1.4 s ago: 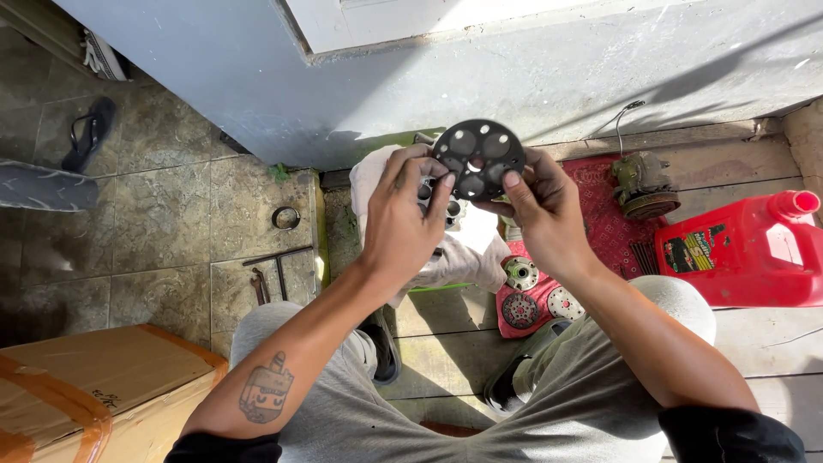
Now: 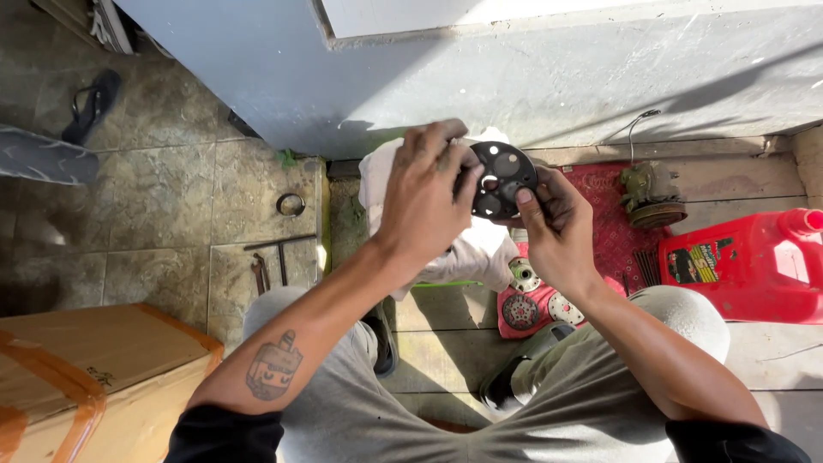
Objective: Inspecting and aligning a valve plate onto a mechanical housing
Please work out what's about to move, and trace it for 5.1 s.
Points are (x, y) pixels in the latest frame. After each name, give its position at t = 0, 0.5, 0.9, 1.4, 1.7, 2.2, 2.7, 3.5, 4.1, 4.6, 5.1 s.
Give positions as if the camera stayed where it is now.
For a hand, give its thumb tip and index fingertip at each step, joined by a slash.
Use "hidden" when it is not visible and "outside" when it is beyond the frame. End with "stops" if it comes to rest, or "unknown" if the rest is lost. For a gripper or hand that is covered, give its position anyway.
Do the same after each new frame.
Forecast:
round black valve plate: (494, 183) (491, 191) (501, 187) (505, 174) (499, 180) (499, 183) (502, 183) (497, 194) (492, 195) (486, 199) (489, 202)
left hand: (478, 165)/(467, 163) (472, 179)/(463, 177) (444, 149)/(439, 147) (469, 180)/(467, 161) (474, 195)/(458, 198) (473, 189)/(455, 195) (473, 191)/(444, 196) (474, 218)/(467, 150) (464, 212)/(460, 167) (469, 220)/(470, 170) (469, 224)/(471, 176)

